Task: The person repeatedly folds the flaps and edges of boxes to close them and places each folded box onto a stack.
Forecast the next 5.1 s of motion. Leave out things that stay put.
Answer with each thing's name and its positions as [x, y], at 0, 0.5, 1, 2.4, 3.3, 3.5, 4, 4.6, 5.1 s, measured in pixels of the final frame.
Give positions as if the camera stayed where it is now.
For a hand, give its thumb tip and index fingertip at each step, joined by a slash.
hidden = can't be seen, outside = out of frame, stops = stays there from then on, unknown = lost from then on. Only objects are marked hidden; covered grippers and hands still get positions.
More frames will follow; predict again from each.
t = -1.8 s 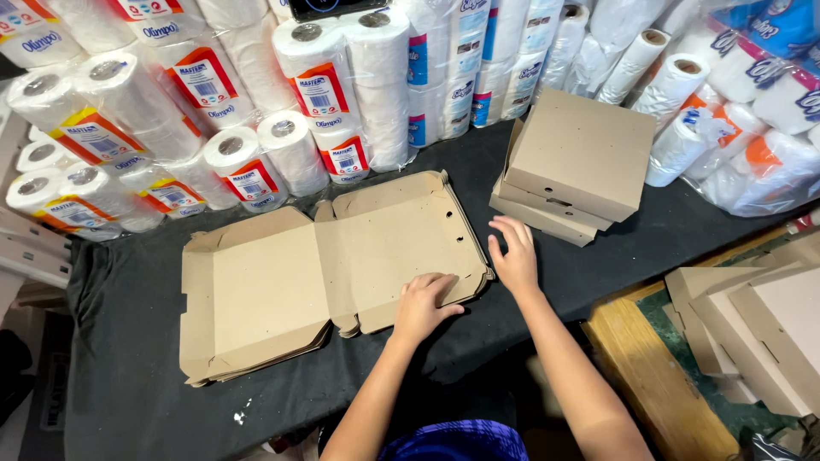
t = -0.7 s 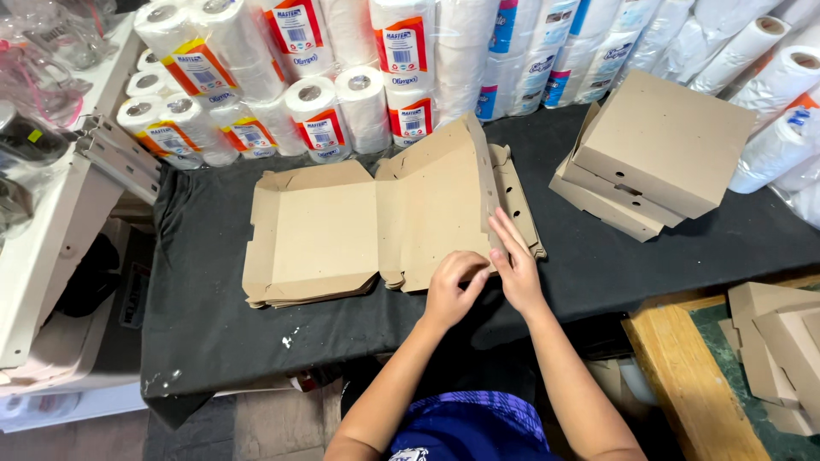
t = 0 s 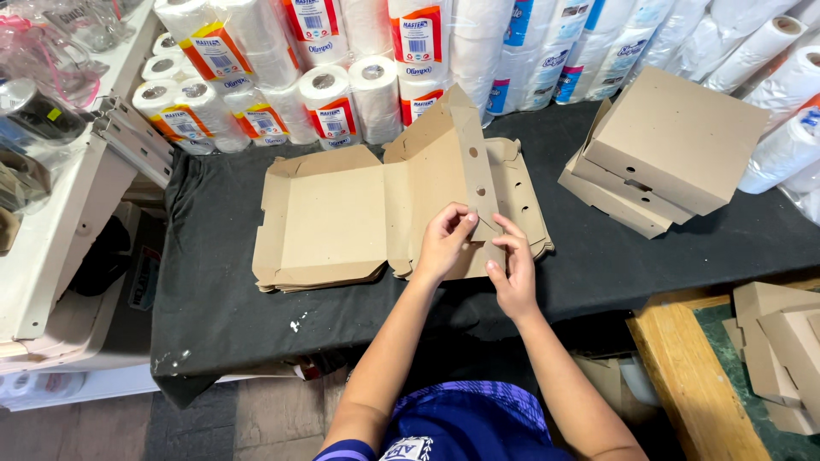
brown cardboard pizza box: [397, 209] [394, 208] [393, 206] [407, 213] [410, 211] [409, 211] [405, 199] [392, 219] [382, 222]
left hand: [477, 218]/[479, 218] [472, 233]/[476, 236] [483, 247]/[485, 240] [497, 258]/[506, 195] [498, 253]/[501, 209] [501, 256]/[504, 211] [445, 209]/[439, 190] [366, 169]/[380, 165] [360, 185]/[370, 176]
right hand: [482, 258]/[492, 243] [477, 248]/[495, 254] [485, 240]/[505, 250] [519, 145]/[509, 132] [504, 202]/[497, 149] [502, 206]/[495, 155] [516, 234]/[506, 188] [516, 272]/[491, 255] [530, 259]/[495, 232]

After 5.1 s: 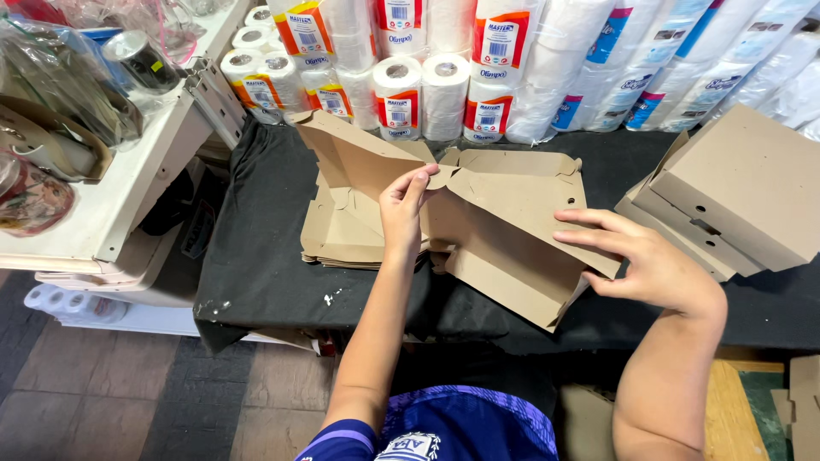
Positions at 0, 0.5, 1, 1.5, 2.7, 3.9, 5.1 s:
brown cardboard pizza box: [439, 211] [438, 210] [442, 208] [448, 194] [471, 219] [518, 199] [518, 205]
left hand: [424, 172]/[434, 166] [428, 176]/[433, 160] [431, 182]/[432, 170] [437, 180]/[431, 170] [488, 190]/[492, 173] [490, 243]/[516, 189] [497, 252]/[512, 213]
right hand: [584, 274]/[553, 240] [601, 247]/[564, 221] [580, 248]/[546, 221] [539, 271]/[527, 232] [513, 202]/[502, 173] [553, 181]/[548, 161] [544, 217]/[536, 216]

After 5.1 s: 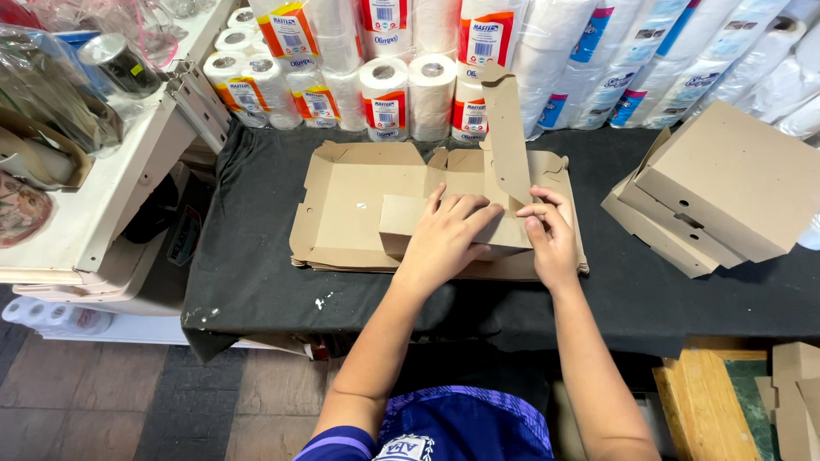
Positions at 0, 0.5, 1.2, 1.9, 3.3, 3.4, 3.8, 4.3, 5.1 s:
brown cardboard pizza box: [502, 202] [508, 210] [483, 235] [427, 227] [446, 211] [443, 210] [408, 201] [449, 188] [406, 208]
left hand: [482, 250]/[496, 211] [477, 256]/[492, 217] [418, 262]/[450, 239] [349, 220]/[390, 207] [441, 247]/[440, 198] [432, 241]/[427, 196] [383, 238]/[362, 198] [372, 225]/[347, 194] [355, 240]/[296, 216]
right hand: [528, 214]/[520, 214] [532, 217]/[526, 214] [604, 140]/[633, 112] [558, 165]/[563, 154] [571, 188]/[558, 166] [582, 198]/[559, 163] [531, 194]/[522, 177] [543, 198]/[565, 151] [446, 227]/[472, 148]

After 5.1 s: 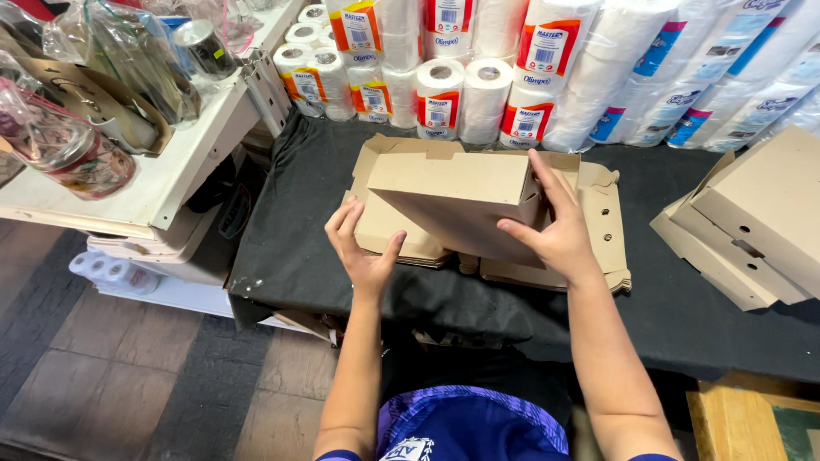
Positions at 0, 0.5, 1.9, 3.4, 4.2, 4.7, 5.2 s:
brown cardboard pizza box: [461, 202] [473, 203] [442, 188] [537, 217] [527, 211] [535, 211] [540, 211]
left hand: [407, 229]/[356, 200] [466, 240]/[458, 174] [409, 259]/[398, 223] [463, 225]/[452, 209] [481, 236]/[464, 214] [472, 242]/[453, 198] [472, 238]/[449, 202]
right hand: [498, 225]/[535, 150] [442, 251]/[455, 180] [417, 259]/[411, 199] [588, 217]/[617, 210] [569, 241]/[585, 234] [572, 266]/[608, 235] [571, 269]/[600, 231]

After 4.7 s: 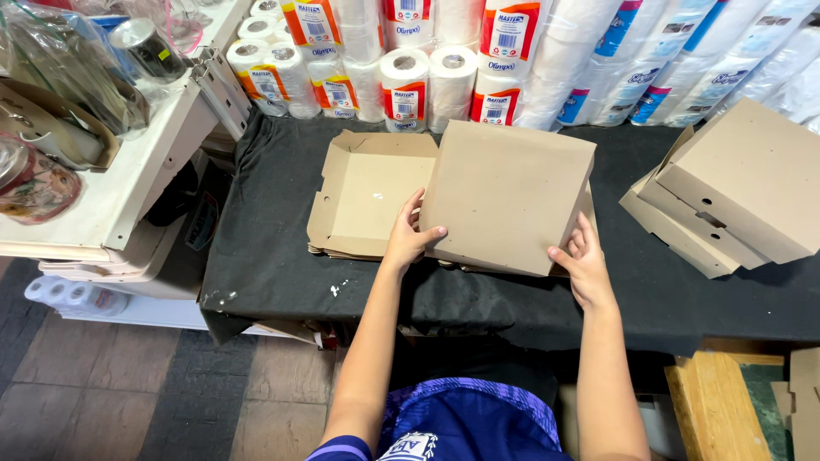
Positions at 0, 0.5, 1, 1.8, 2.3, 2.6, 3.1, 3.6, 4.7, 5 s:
brown cardboard pizza box: [506, 199] [511, 199] [513, 205] [506, 209] [519, 214] [531, 210] [517, 227] [505, 233] [544, 234] [543, 193]
left hand: [447, 235]/[423, 192] [446, 231]/[421, 196] [443, 231]/[422, 196] [451, 224]/[440, 213] [442, 262]/[428, 191] [453, 264]/[432, 180] [454, 252]/[439, 194] [459, 256]/[432, 185] [478, 271]/[500, 227] [502, 248]/[480, 214]
right hand: [546, 251]/[578, 218] [544, 254]/[570, 214] [538, 276]/[581, 217] [535, 251]/[561, 232] [547, 259]/[580, 217] [552, 266]/[577, 224] [533, 266]/[580, 223] [540, 271]/[585, 222] [574, 267]/[583, 236] [597, 260]/[633, 229]

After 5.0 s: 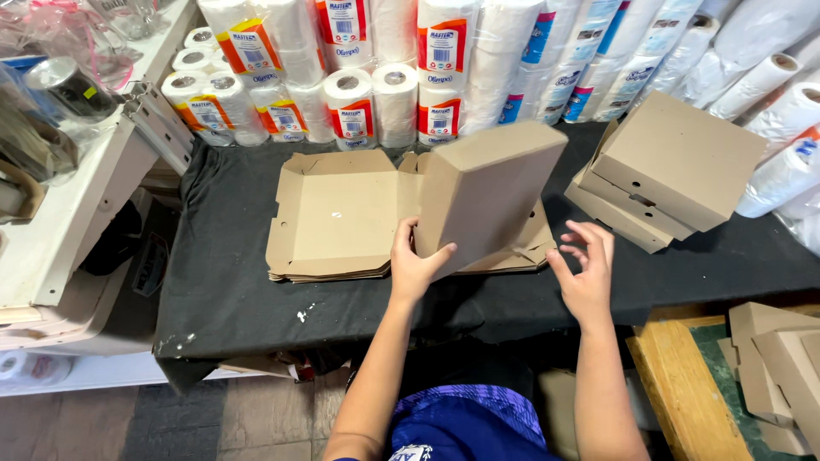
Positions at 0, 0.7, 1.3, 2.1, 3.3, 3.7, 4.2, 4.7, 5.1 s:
brown cardboard pizza box: [487, 195] [563, 188] [694, 134] [697, 138] [697, 145] stops
left hand: [459, 252]/[433, 222] [532, 249]/[506, 236] [551, 298]/[546, 274] [521, 292]/[522, 284] [474, 252]/[476, 252] [483, 278]/[484, 274] [501, 243]/[502, 246] [502, 255]/[503, 251] [506, 258]/[508, 254]
right hand: [546, 252]/[573, 219] [552, 272]/[568, 263] [721, 204]/[729, 208] [722, 207]/[747, 213] [538, 237]/[547, 216] [515, 254]/[530, 223] [494, 274]/[502, 248] [508, 277]/[508, 262] [513, 260]/[522, 266]

